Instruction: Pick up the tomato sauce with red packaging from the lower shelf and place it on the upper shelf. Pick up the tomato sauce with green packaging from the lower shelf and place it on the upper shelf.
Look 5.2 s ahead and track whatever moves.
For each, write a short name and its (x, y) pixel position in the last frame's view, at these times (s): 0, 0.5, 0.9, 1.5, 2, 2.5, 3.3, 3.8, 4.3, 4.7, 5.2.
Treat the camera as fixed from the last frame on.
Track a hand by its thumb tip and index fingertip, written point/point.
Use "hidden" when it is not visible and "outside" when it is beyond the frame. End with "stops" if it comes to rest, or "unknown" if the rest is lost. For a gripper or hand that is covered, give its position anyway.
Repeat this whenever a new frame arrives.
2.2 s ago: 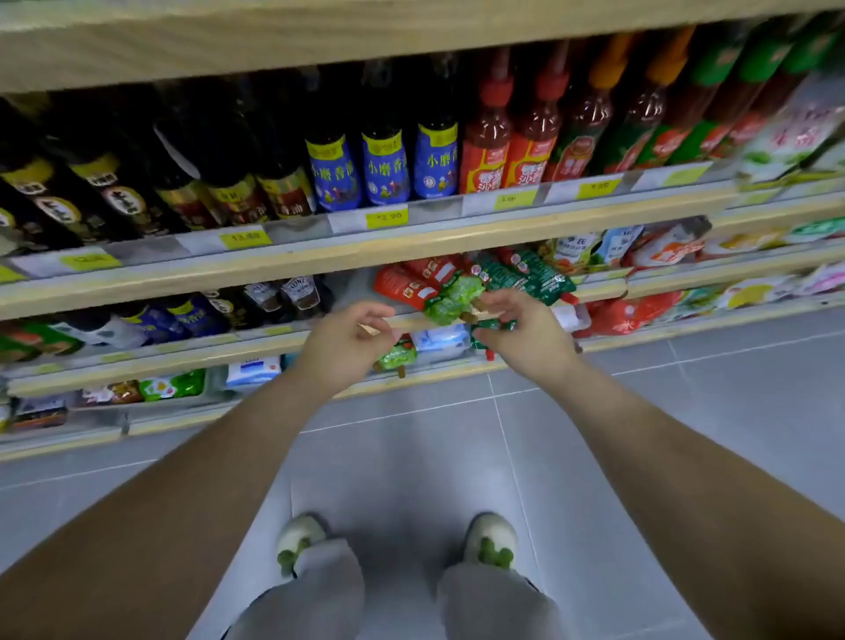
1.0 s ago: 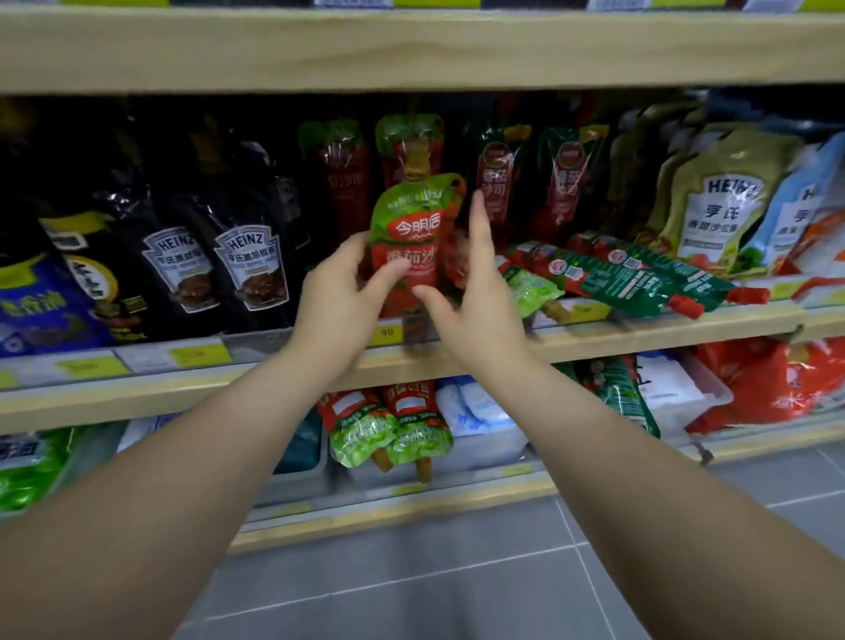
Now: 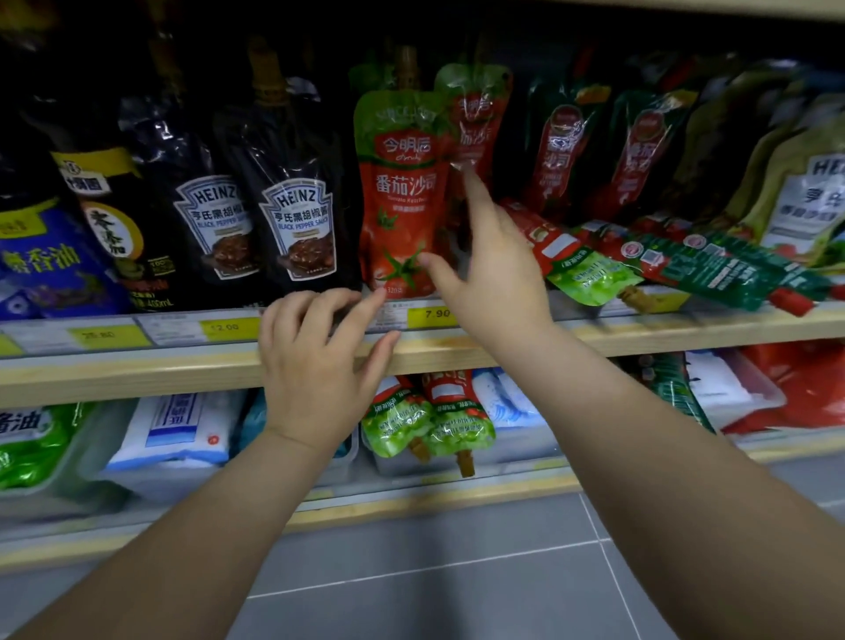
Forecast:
red ketchup pouch with light green top: (568, 259) (554, 248) (592, 248) (544, 207) (503, 195) stops
dark green ketchup pouch with red cap: (687, 268) (687, 268) (687, 268) (687, 268) (687, 268) (687, 268) (699, 255) (662, 201) (603, 189) stops
dark green ketchup pouch with red cap: (753, 260) (753, 260) (753, 260) (753, 260) (753, 260) (753, 260) (753, 260) (753, 260) (753, 260) (753, 260) (729, 253)
left hand: (388, 321)/(374, 288) (536, 312)/(544, 256) (581, 269)/(592, 222) (530, 244)/(504, 191) (464, 318)/(443, 286) (518, 321)/(491, 272) (663, 278)/(660, 233) (623, 235)/(606, 201) (562, 307)/(542, 280) (572, 307)/(548, 276) (704, 308)/(688, 248)
right hand: (422, 249)/(468, 164) (636, 308)/(608, 277) (661, 266)/(645, 234) (519, 257)/(575, 191) (488, 244)/(541, 181) (594, 278)/(632, 207) (782, 262)/(783, 215) (611, 254)/(687, 189) (569, 241)/(624, 195) (639, 251)/(684, 202) (793, 298)/(769, 269)

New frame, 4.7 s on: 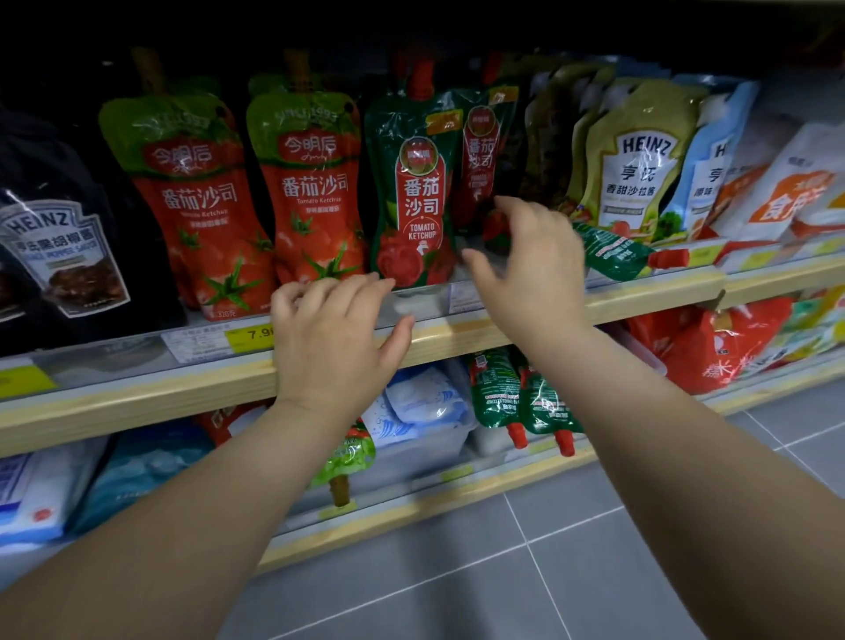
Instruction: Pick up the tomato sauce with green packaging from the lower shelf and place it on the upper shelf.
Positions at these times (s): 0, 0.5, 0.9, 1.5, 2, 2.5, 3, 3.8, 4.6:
red ketchup pouch with light green top: (195, 205) (195, 205) (195, 205) (195, 205) (195, 205) (195, 205) (195, 205) (187, 187) (210, 188)
red ketchup pouch with light green top: (312, 189) (312, 189) (312, 189) (312, 189) (312, 189) (312, 189) (312, 189) (302, 190) (331, 187)
dark green ketchup pouch with red cap: (416, 187) (416, 187) (416, 187) (416, 187) (416, 187) (412, 177) (445, 179) (468, 201) (468, 201)
dark green ketchup pouch with red cap: (610, 251) (565, 237) (570, 230) (551, 186) (524, 185) (523, 185) (530, 182) (547, 194) (547, 194)
left hand: (409, 308)/(385, 280) (536, 292)/(513, 235) (583, 245)/(564, 193) (549, 207)/(528, 196) (460, 306)/(447, 287) (449, 234)/(392, 145) (477, 217)/(430, 128) (278, 274)/(183, 166) (233, 262)/(211, 144)
right hand: (468, 243)/(503, 190) (622, 273)/(600, 247) (652, 200)/(622, 199) (524, 259)/(618, 153) (517, 235)/(578, 134) (518, 234)/(582, 130) (535, 233)/(583, 124) (318, 266)/(332, 131) (359, 253)/(354, 123)

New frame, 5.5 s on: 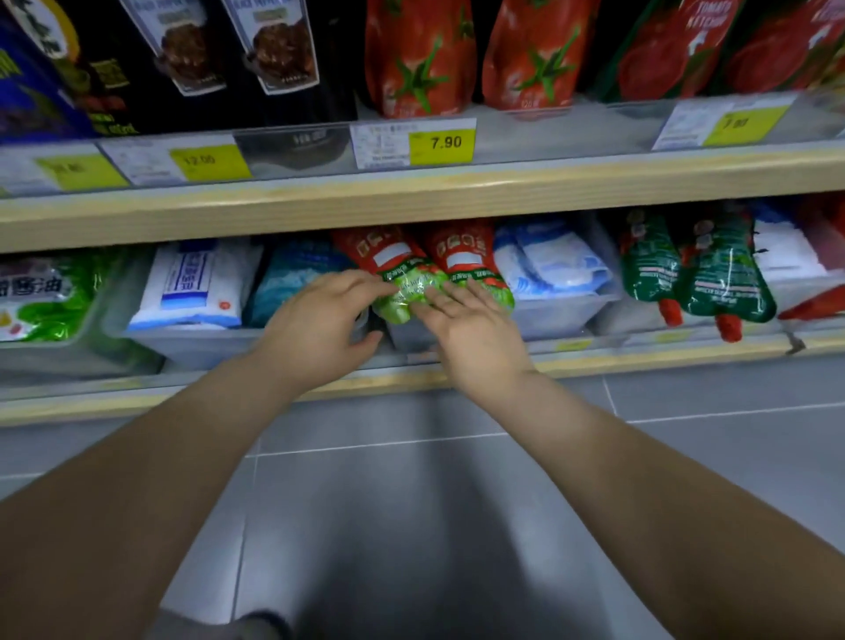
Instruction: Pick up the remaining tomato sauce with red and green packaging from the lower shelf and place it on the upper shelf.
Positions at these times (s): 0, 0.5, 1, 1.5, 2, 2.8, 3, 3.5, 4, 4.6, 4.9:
red ketchup pouch with light green top: (393, 268) (431, 291) (472, 229) outside outside outside stops
red ketchup pouch with light green top: (469, 260) (469, 260) (469, 260) (469, 260) (469, 260) (466, 269) (468, 265) (487, 239) (530, 229) outside outside
left hand: (378, 336)/(393, 287) (423, 299)/(424, 274) (495, 187)/(473, 154) (390, 146)/(362, 113) (396, 151)/(361, 118) (397, 166)/(372, 121) (394, 169)/(369, 117) (506, 255)/(472, 147) (575, 248)/(541, 200) outside (508, 118)/(488, 97)
right hand: (442, 344)/(418, 304) (432, 306)/(426, 254) (424, 296)/(466, 232) (448, 73)/(509, 30) (392, 48)/outside (447, 334)/(466, 264) (493, 326)/(468, 270) (490, 212)/(486, 187) (559, 108)/(574, 80) (597, 99)/(636, 15) (579, 26)/outside

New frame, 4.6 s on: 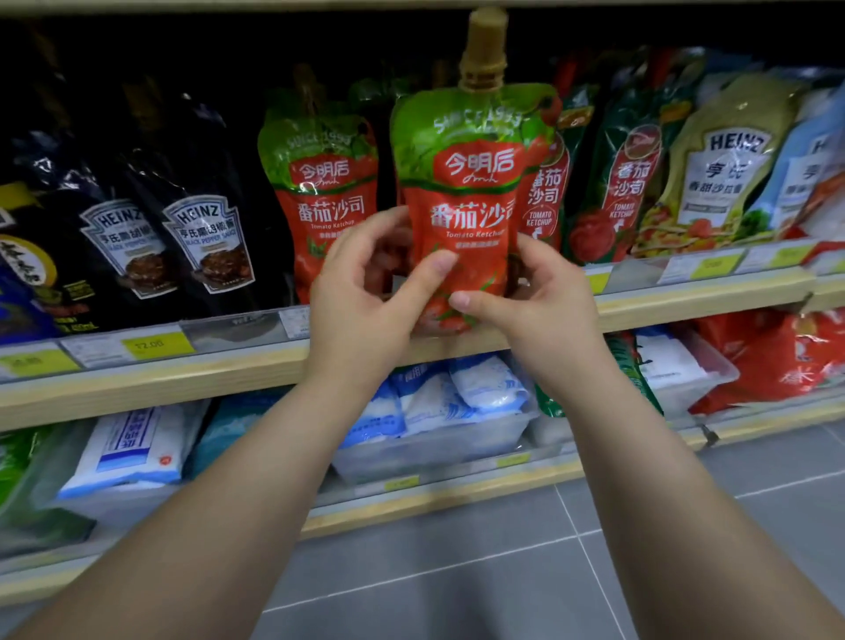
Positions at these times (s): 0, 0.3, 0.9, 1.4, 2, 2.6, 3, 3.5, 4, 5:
red ketchup pouch with light green top: (469, 205) (458, 181) (437, 198) (417, 211) stops
dark green ketchup pouch with red cap: (631, 369) (631, 369) (627, 370) (623, 370) (642, 364) (693, 328) (644, 226) (555, 177) (535, 199) (535, 199)
dark green ketchup pouch with red cap: (549, 401) (549, 401) (549, 401) (549, 401) (549, 401) (549, 401) (549, 401) (549, 401) (549, 401) (600, 360)
left hand: (445, 248)/(422, 209) (400, 301)/(385, 286) (420, 318)/(406, 294) (541, 426)/(534, 397) (615, 418)/(610, 356) (698, 321)/(686, 312) (583, 259)/(576, 232) (496, 313)/(481, 278) (498, 313)/(480, 278) (609, 382)/(602, 347)
right hand: (450, 298)/(470, 242) (438, 244)/(470, 197) (441, 265)/(466, 223) (559, 441)/(578, 377) (685, 396)/(655, 368) (665, 361)/(770, 292) (608, 292)/(659, 238) (528, 235)/(569, 184) (533, 252)/(590, 198) (637, 370)/(637, 362)

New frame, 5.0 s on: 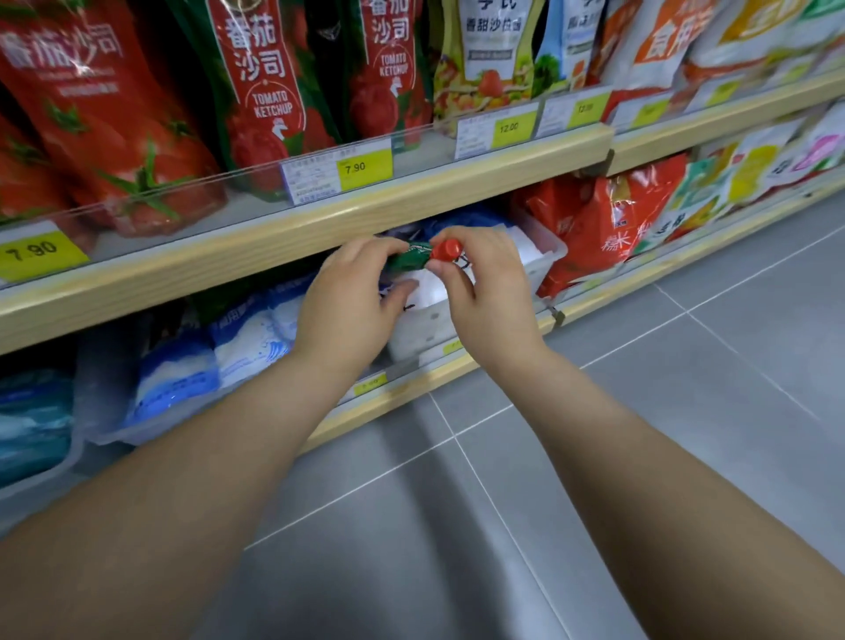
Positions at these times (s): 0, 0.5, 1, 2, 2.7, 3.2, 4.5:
dark green ketchup pouch with red cap: (257, 86) (257, 86) (257, 86) (232, 2) outside outside outside
dark green ketchup pouch with red cap: (415, 257) (427, 214) outside outside outside outside outside
left hand: (416, 280)/(405, 242) (411, 148)/(404, 145) (303, 166)/(276, 131) (317, 117)/outside (323, 110)/outside (98, 141)/outside (220, 400)/(206, 368)
right hand: (435, 259)/(436, 250) (398, 280)/(442, 229) (356, 54)/outside (348, 110)/outside (384, 104)/outside (153, 127)/outside (281, 385)/(279, 355)

